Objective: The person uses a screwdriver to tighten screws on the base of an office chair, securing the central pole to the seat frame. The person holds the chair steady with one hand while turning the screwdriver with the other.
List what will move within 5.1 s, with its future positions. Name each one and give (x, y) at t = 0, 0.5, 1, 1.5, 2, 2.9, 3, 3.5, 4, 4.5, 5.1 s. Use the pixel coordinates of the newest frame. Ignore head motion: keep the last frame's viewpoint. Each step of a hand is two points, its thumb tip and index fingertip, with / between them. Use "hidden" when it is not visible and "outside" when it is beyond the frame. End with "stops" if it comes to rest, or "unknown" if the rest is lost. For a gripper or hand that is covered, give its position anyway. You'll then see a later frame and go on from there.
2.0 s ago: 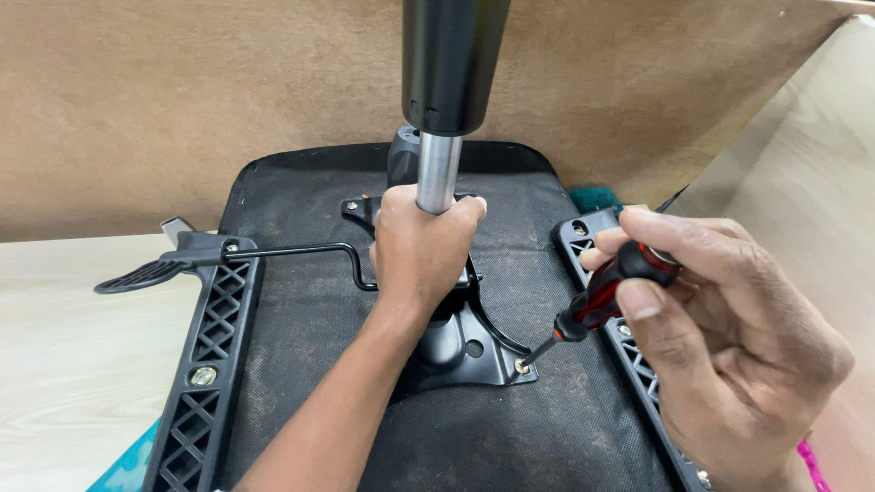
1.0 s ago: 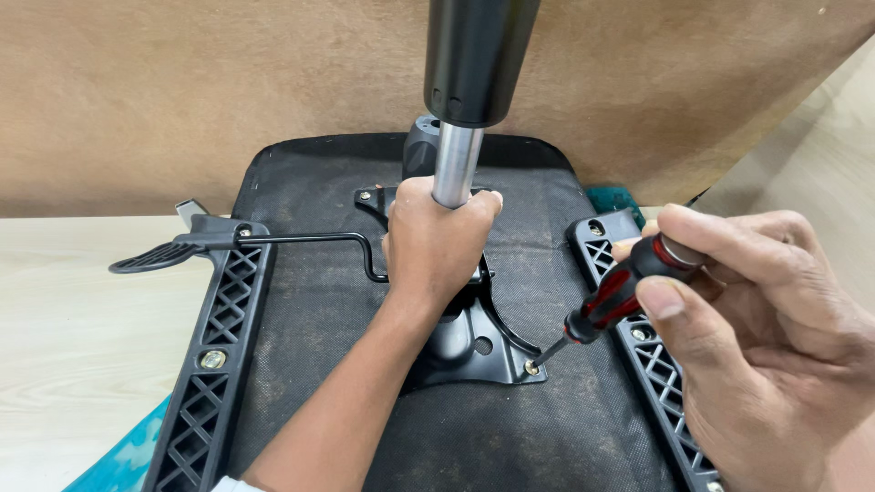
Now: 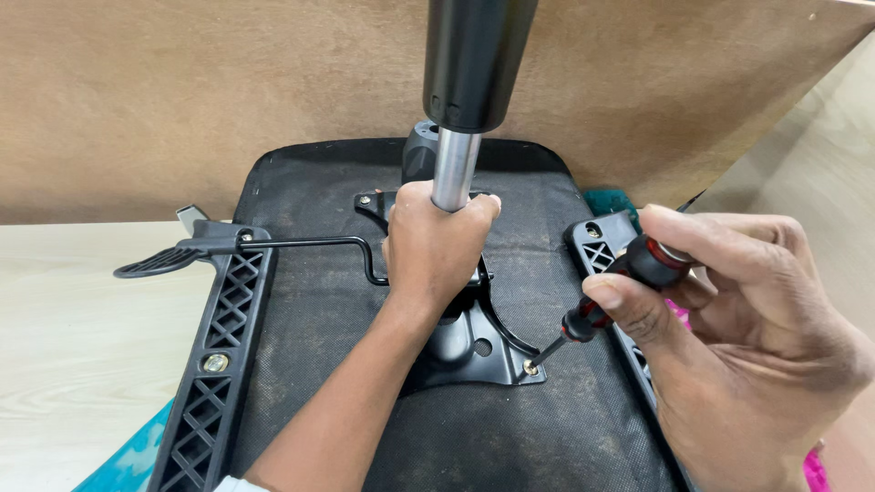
red and black screwdriver: (612, 287) (609, 290) (591, 298) (606, 287) (613, 290) (592, 301) (591, 307) (595, 299) (610, 285) (616, 297) (604, 301)
right hand: (603, 281)/(658, 221) (582, 304)/(646, 231) (588, 288)/(627, 224) (642, 270)/(672, 215) (642, 268)/(667, 213) (625, 307)/(645, 241) (587, 312)/(639, 248) (617, 287)/(650, 221) (636, 275)/(668, 230) (635, 279)/(680, 251) (615, 291)/(666, 250)

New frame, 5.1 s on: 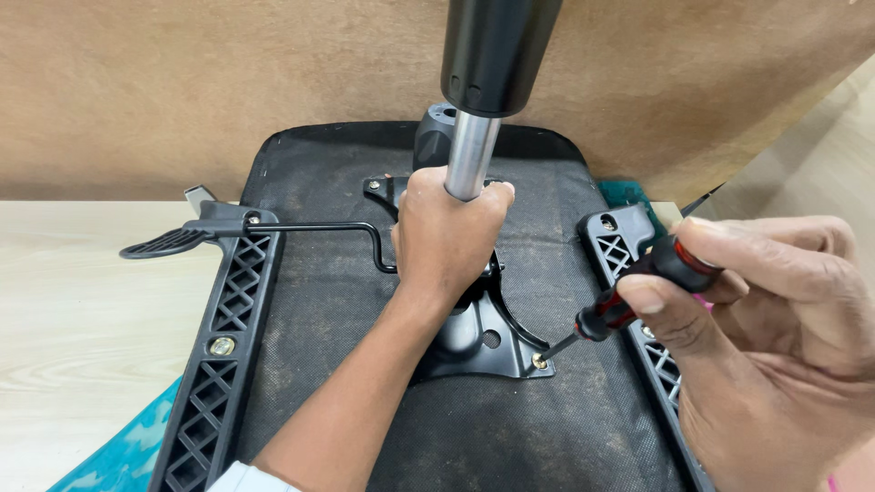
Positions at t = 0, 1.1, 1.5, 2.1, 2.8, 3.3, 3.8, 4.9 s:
red and black screwdriver: (622, 298) (625, 293) (629, 283) (625, 287) (627, 301) (632, 295) (607, 301) (595, 301)
brass-coloured screw: (539, 361) (537, 360) (538, 364) (538, 365) (536, 365) (535, 364) (532, 367) (525, 372)
right hand: (634, 288)/(693, 247) (657, 285)/(703, 247) (671, 272)/(716, 215) (661, 269)/(706, 214) (659, 292)/(697, 232) (666, 273)/(703, 223) (612, 287)/(665, 230) (584, 317)/(631, 254)

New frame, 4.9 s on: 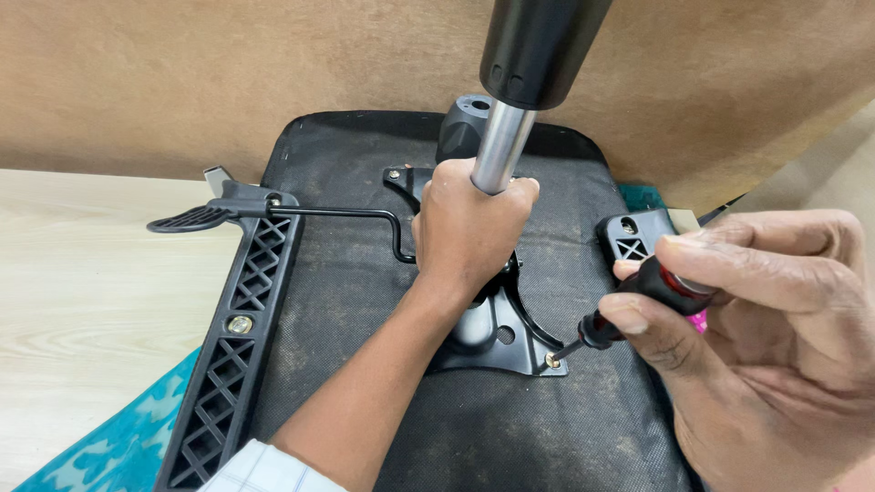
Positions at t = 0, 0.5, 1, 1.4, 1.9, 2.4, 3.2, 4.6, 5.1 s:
red and black screwdriver: (629, 294) (623, 291) (609, 306) (614, 297) (623, 305) (624, 300) (609, 284) (636, 286) (639, 276)
left hand: (524, 189)/(509, 223) (528, 185)/(509, 220) (527, 188)/(513, 215) (528, 187)/(512, 214) (526, 188)/(510, 214) (524, 187)/(510, 212) (515, 191)/(514, 206) (512, 193)/(511, 216) (515, 195)/(511, 221)
right hand: (615, 310)/(671, 249) (610, 304)/(667, 238) (619, 309)/(651, 249) (633, 285)/(667, 240) (634, 285)/(684, 237) (640, 289)/(692, 239) (625, 243)/(660, 215) (668, 250)/(697, 212) (689, 236)/(697, 185)

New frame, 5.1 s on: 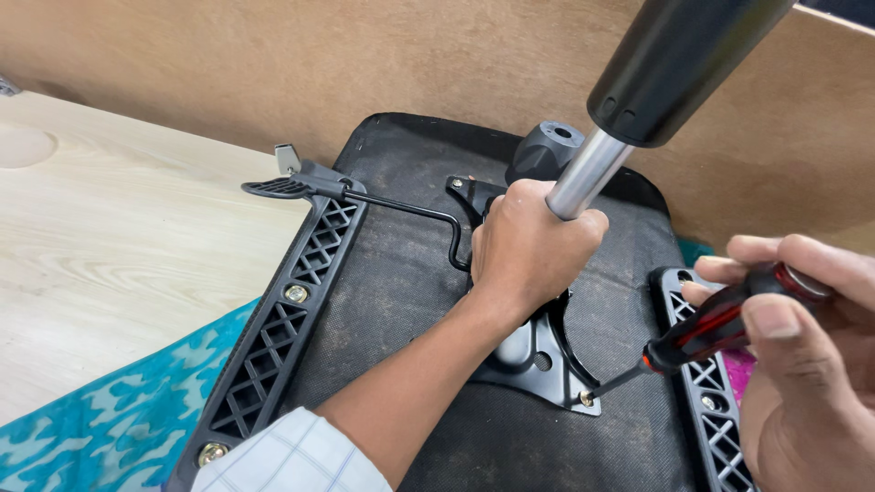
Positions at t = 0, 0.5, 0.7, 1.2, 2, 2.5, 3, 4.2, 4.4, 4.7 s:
red and black screwdriver: (707, 328) (708, 324) (715, 339) (714, 342) (713, 343) (732, 344) (740, 354) (703, 340) (720, 331) (717, 330)
brass-coloured screw: (585, 398) (586, 400) (590, 402) (602, 398) (602, 392) (604, 396) (614, 391) (610, 387) stops
left hand: (587, 221)/(575, 245) (589, 218)/(577, 238) (592, 220)/(580, 236) (595, 218)/(576, 243) (592, 220)/(573, 249) (595, 214)/(575, 242) (605, 212)/(574, 241) (602, 209)/(573, 233) (604, 212)/(573, 233) (595, 212)/(571, 225)
right hand: (774, 298)/(790, 250) (809, 299)/(788, 250) (783, 331)/(792, 282) (782, 338)/(789, 281) (801, 335)/(805, 290) (822, 337)/(833, 283) (802, 358)/(835, 295) (715, 327)/(802, 275) (775, 325)/(835, 263) (756, 311)/(815, 266)

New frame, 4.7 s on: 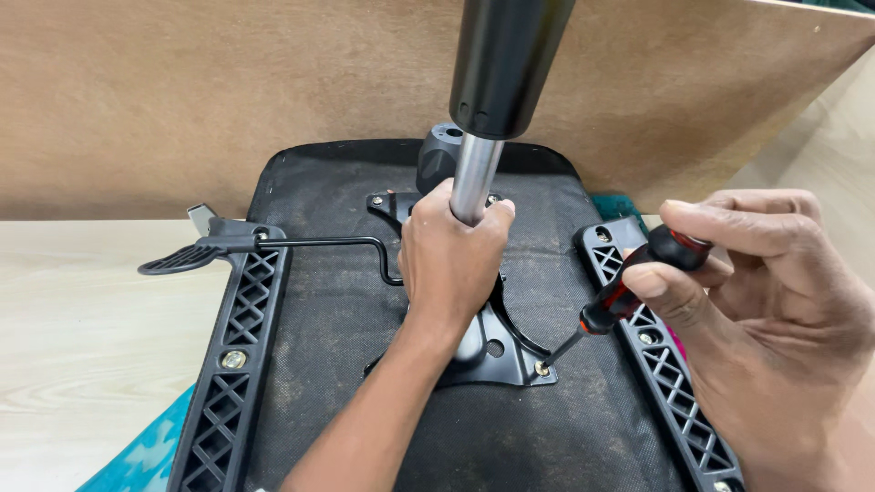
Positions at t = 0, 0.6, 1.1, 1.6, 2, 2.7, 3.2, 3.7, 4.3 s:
red and black screwdriver: (621, 291) (638, 299) (645, 288) (645, 291) (627, 295) (637, 299) (640, 297) (638, 294) (665, 288)
brass-coloured screw: (541, 369) hidden hidden hidden hidden hidden hidden hidden (562, 369)
left hand: (504, 205)/(488, 222) (561, 362)/(539, 326) (567, 373)/(543, 365) (563, 374)/(535, 353) (563, 364)/(534, 354) (580, 358)/(536, 349) (579, 362)/(527, 358) (596, 358)/(531, 364) (576, 403)/(548, 362)
right hand: (647, 266)/(679, 215) (657, 276)/(700, 212) (672, 279)/(717, 210) (667, 283)/(710, 216) (651, 297)/(688, 228) (663, 303)/(681, 238) (626, 320)/(681, 238) (667, 297)/(684, 229) (713, 269)/(736, 210)

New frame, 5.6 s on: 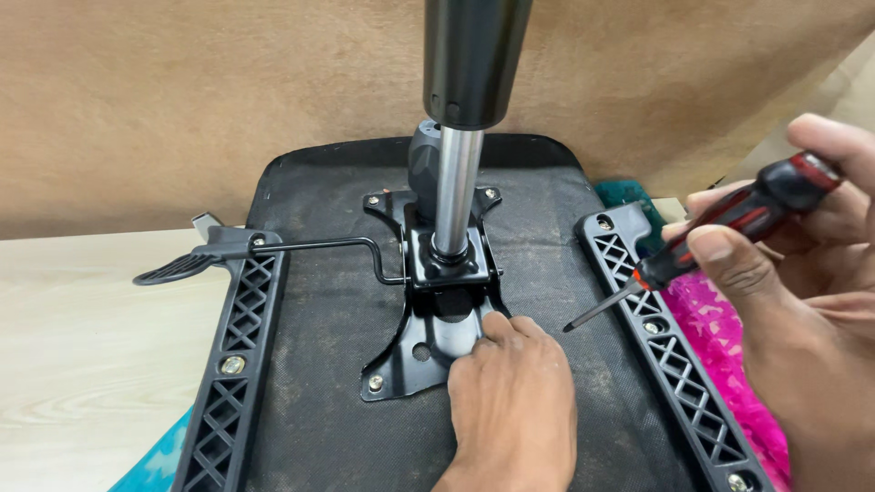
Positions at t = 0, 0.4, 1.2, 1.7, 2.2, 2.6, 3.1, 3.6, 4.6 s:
red and black screwdriver: (697, 241) (683, 255) (657, 251) (659, 244) (661, 242) (661, 242) (657, 243) (662, 251) (691, 197)
left hand: (540, 383)/(518, 352) (543, 379)/(519, 344) (554, 386)/(544, 359) (546, 368)/(541, 358) (570, 367)/(543, 363) (562, 371)/(544, 362) (543, 373)/(547, 369) (560, 357)/(525, 354) (523, 312)/(506, 322)
right hand: (701, 229)/(790, 130) (682, 252)/(772, 156) (654, 243)/(731, 161) (654, 236)/(726, 163) (661, 231)/(729, 160) (656, 231)/(728, 161) (653, 232)/(724, 157) (659, 240)/(736, 166) (694, 184)/(792, 125)

